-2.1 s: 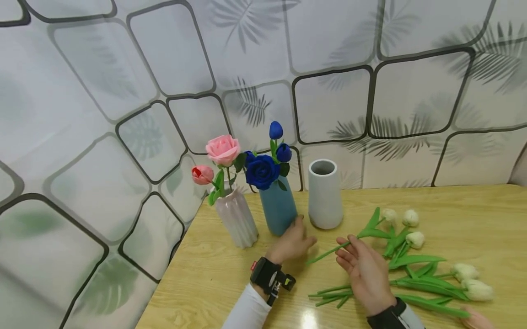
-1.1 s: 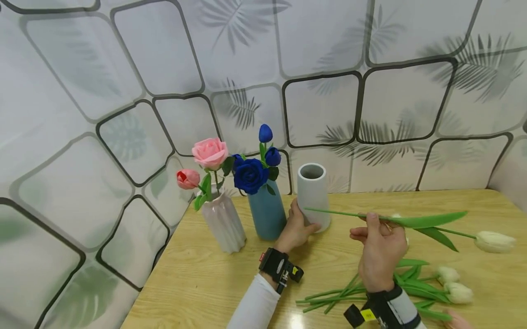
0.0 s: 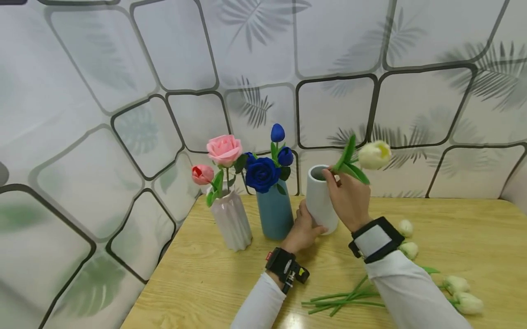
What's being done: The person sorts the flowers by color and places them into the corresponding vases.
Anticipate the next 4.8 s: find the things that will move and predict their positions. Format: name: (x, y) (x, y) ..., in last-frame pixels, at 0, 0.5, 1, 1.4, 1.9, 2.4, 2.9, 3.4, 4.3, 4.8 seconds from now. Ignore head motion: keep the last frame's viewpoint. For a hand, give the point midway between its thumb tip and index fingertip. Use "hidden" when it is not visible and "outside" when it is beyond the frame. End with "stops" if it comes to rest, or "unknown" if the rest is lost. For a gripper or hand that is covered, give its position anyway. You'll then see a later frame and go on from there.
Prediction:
white tulip: (346, 165) (323, 161) (314, 160) stops
white tulip: (407, 246) (407, 246) (407, 246) (407, 246) (407, 246) (407, 246) (384, 243) (346, 243) (342, 239) (347, 237)
right hand: (324, 171) (330, 168) (331, 170) (333, 175) (340, 217) (366, 250) (359, 269) (346, 243) (336, 239) (340, 233)

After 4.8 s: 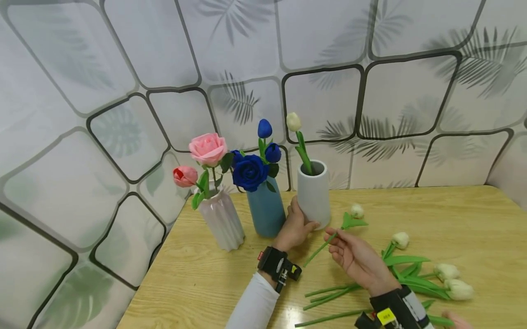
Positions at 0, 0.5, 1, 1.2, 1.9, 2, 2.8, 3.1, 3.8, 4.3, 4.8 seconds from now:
white tulip: (336, 235) (340, 229) (395, 216) (416, 223) (411, 240) (408, 238) (370, 185) (340, 154) (324, 160) stops
right hand: (331, 228) (329, 228) (355, 214) (362, 215) (356, 201) (353, 198) (334, 168) (328, 164) (331, 203) (336, 233) (344, 268)

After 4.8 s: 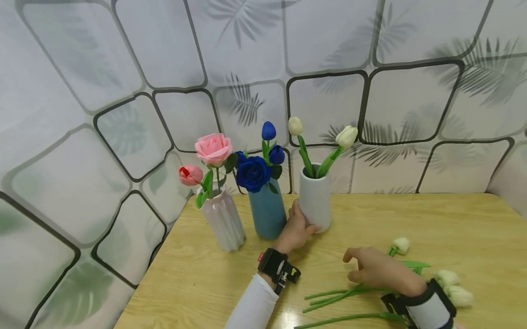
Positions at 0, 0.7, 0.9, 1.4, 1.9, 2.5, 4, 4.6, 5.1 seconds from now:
white tulip: (390, 255) (377, 271) (375, 268) (354, 246) (351, 241) (350, 239) (411, 243) (413, 277) (416, 276)
right hand: (344, 271) (338, 292) (334, 285) (323, 257) (331, 243) (333, 241) (340, 231) (360, 227) (364, 224)

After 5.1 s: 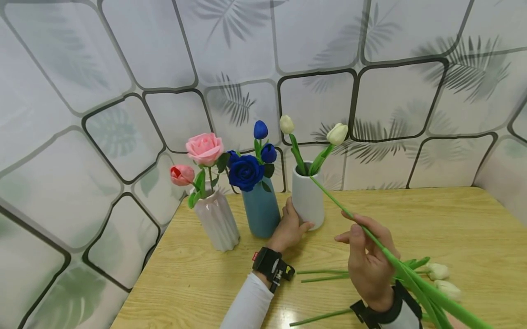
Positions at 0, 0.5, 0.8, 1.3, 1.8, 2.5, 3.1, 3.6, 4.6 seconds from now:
white tulip: (398, 264) (394, 248) (390, 237) (379, 229) (377, 225) (354, 181) (346, 147) (343, 141) (309, 169)
right hand: (354, 219) (352, 209) (348, 199) (345, 194) (339, 191) (325, 166) (316, 150) (315, 150) (324, 154)

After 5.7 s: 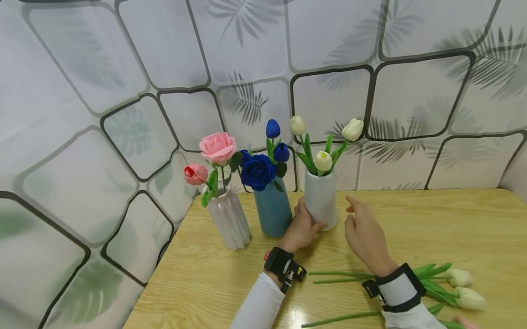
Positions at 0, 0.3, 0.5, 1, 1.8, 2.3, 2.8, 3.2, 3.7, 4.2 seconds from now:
white tulip: (426, 287) (426, 287) (426, 287) (426, 287) (411, 277) (383, 255) (382, 262) (381, 253) (408, 250) (403, 265)
right hand: (348, 203) (345, 215) (348, 220) (349, 272) (343, 258) (336, 227) (344, 239) (345, 235) (349, 221) (352, 216)

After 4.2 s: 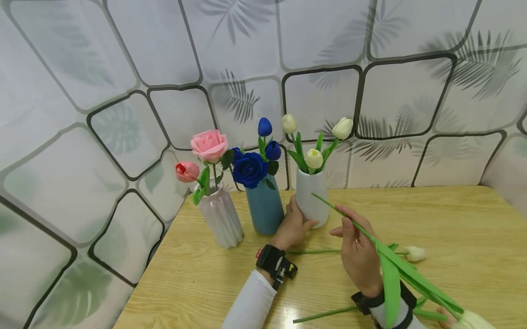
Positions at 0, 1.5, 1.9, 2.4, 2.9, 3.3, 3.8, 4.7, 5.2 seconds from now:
white tulip: (390, 256) (331, 153) (320, 147) (326, 158) stops
white tulip: (371, 252) (371, 252) (371, 252) (371, 252) (371, 252) (371, 252) (363, 239) (353, 225) (369, 216)
right hand: (342, 211) (316, 164) (320, 167) (326, 182) (323, 217) (330, 253) (329, 246) (347, 224) (353, 215)

